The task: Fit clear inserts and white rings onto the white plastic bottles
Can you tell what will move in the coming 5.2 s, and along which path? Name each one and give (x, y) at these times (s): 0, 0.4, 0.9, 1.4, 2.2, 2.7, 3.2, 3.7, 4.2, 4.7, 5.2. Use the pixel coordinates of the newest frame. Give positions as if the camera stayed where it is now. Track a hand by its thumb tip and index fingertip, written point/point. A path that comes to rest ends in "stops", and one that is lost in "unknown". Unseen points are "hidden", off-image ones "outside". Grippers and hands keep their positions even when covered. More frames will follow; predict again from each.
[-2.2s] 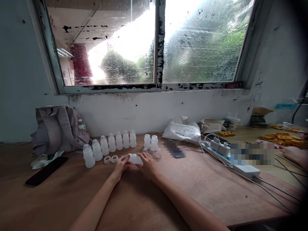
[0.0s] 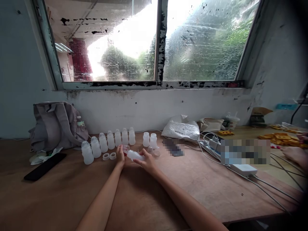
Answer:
white bottle with ring and teat: (135, 156) (135, 154) (135, 156) (135, 161) (140, 159) (143, 149) (139, 136) stops
white screw ring: (113, 156) (113, 156) (113, 156) (113, 156) (113, 156) hidden hidden hidden hidden (123, 156) (130, 164)
clear silicone teat: hidden hidden hidden hidden hidden (133, 154) (133, 154) (133, 154) (133, 154) (130, 164) (131, 163)
clear dome cap: (126, 150) (127, 150) (126, 152) (126, 153) (131, 152) (135, 142) (139, 128) stops
left hand: (122, 145)/(125, 146) (125, 145)/(129, 147) (125, 147)/(127, 149) (124, 147)/(127, 150) (129, 148)/(131, 149) (136, 138)/(137, 138) (141, 129)/(142, 126) (142, 130)/(142, 127) (120, 153)/(119, 149) (125, 159)/(125, 153) (132, 168)/(132, 161)
right hand: (135, 159)/(140, 157) (135, 158)/(138, 155) (134, 159)/(137, 157) (137, 154)/(138, 160) (145, 154)/(144, 158) (150, 146)/(147, 148) (151, 149)/(149, 148) (148, 154)/(145, 151) (137, 160)/(136, 155) (134, 169)/(128, 168) (138, 162)/(134, 162)

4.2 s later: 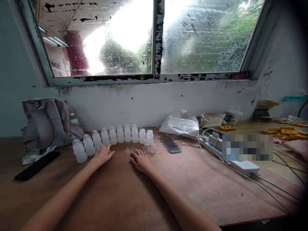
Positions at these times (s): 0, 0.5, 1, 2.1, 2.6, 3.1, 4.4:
white screw ring: hidden (116, 155) (124, 162) (124, 161) (127, 161) (127, 160) (110, 156)
clear silicone teat: (127, 151) (123, 163) (125, 161) (125, 160) (127, 159) (128, 159) (112, 155)
left hand: (114, 151)/(113, 147) (118, 157)/(118, 151) (126, 166)/(126, 160) (123, 157)/(124, 159) (123, 160)/(127, 157) (123, 165)/(128, 159) (107, 152)/(111, 158)
right hand: (132, 158)/(131, 153) (127, 168)/(122, 166) (132, 160)/(128, 160) (129, 162)/(126, 158) (130, 159)/(131, 158) (132, 159)/(131, 157) (140, 136)/(140, 135)

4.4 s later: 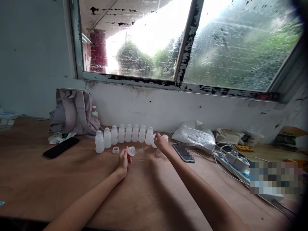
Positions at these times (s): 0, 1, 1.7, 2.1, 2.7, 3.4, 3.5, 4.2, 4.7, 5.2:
white plastic bottle: (155, 141) (145, 157) (144, 156) (145, 155) (145, 156) (145, 157) (145, 157) (145, 158) (144, 158) (143, 161)
white screw ring: (131, 151) (137, 154) (137, 153) (138, 152) (138, 153) (139, 155) (139, 155) (138, 155) (138, 154) (136, 156)
left hand: (127, 147)/(129, 154) (133, 151)/(133, 153) (134, 150)/(133, 153) (135, 152)/(135, 148) (134, 152)/(133, 147) (136, 154)/(134, 149) (136, 155)/(134, 149) (137, 153)/(136, 154) (137, 152)/(138, 153) (137, 153)/(139, 156)
right hand: (156, 139)/(155, 137) (145, 161)/(143, 149) (146, 161)/(142, 149) (146, 160)/(144, 148) (146, 161)/(144, 149) (146, 162)/(143, 151) (146, 162)/(143, 151) (145, 163)/(143, 151) (141, 163)/(143, 151) (141, 166)/(141, 156)

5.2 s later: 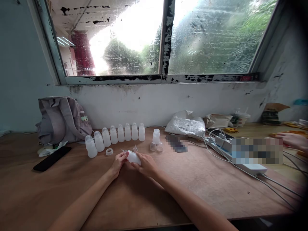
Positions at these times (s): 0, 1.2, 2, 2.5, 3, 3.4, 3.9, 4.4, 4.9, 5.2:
white plastic bottle: (134, 158) (126, 159) (132, 164) (132, 164) (134, 165) (134, 163) (135, 162) (136, 157) (148, 134) (149, 134)
white screw ring: (128, 155) (129, 148) (137, 154) (138, 155) (139, 158) (138, 156) (139, 155) (141, 151) (148, 129) (148, 128)
clear silicone teat: (125, 152) (130, 143) (140, 150) (140, 151) (141, 154) hidden hidden hidden hidden hidden
clear dome cap: (153, 147) (153, 148) (142, 148) (141, 151) (141, 154) (139, 153) (142, 152) (144, 147) (148, 126) (149, 126)
left hand: (128, 152)/(131, 155) (125, 148)/(132, 152) (137, 162)/(137, 156) (138, 163)/(137, 157) (139, 165)/(137, 160) (138, 164)/(137, 159) (139, 163)/(139, 157) (128, 156)/(130, 152) (118, 153)/(118, 148) (113, 152)/(113, 147)
right hand: (133, 164)/(133, 154) (153, 147)/(150, 142) (146, 144)/(145, 144) (144, 145)/(144, 148) (143, 149)/(141, 150) (143, 148)/(139, 148) (143, 150)/(140, 146) (144, 147)/(145, 141) (146, 129)/(148, 125) (147, 129)/(150, 125)

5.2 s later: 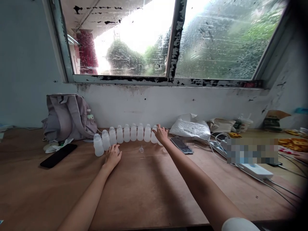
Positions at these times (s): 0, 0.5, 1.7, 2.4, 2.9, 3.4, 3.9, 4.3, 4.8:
white screw ring: (117, 151) (117, 152) (140, 154) (142, 153) (145, 153) (145, 154) (145, 153) (142, 148) (142, 150)
left hand: (120, 152)/(120, 146) (119, 152)/(119, 147) (143, 158)/(142, 150) (139, 146)/(140, 148) (143, 150)/(144, 152) (142, 152)/(144, 153) (144, 150)/(142, 149) (139, 146)/(139, 149) (140, 147)/(140, 150)
right hand: (153, 130)/(156, 126) (144, 145)/(144, 144) (147, 149)/(145, 149) (145, 152)/(144, 149) (147, 152)/(146, 148) (147, 153)/(146, 150) (147, 153)/(145, 148) (162, 144)/(161, 141) (161, 141)/(165, 139)

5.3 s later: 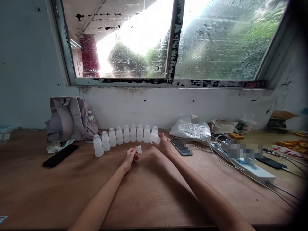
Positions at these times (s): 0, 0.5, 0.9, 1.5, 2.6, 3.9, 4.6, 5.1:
white plastic bottle: (155, 139) (148, 154) (149, 154) (149, 154) (150, 153) (145, 156) (144, 160) (147, 166)
white screw ring: (139, 149) (140, 151) (140, 151) (141, 152) (142, 150) (138, 152) (138, 155) (139, 158)
right hand: (153, 143)/(157, 138) (147, 158)/(146, 148) (148, 157)/(147, 148) (148, 158)/(146, 148) (147, 158)/(148, 149) (142, 159)/(144, 155) (141, 164)/(143, 156) (142, 158)/(141, 163)

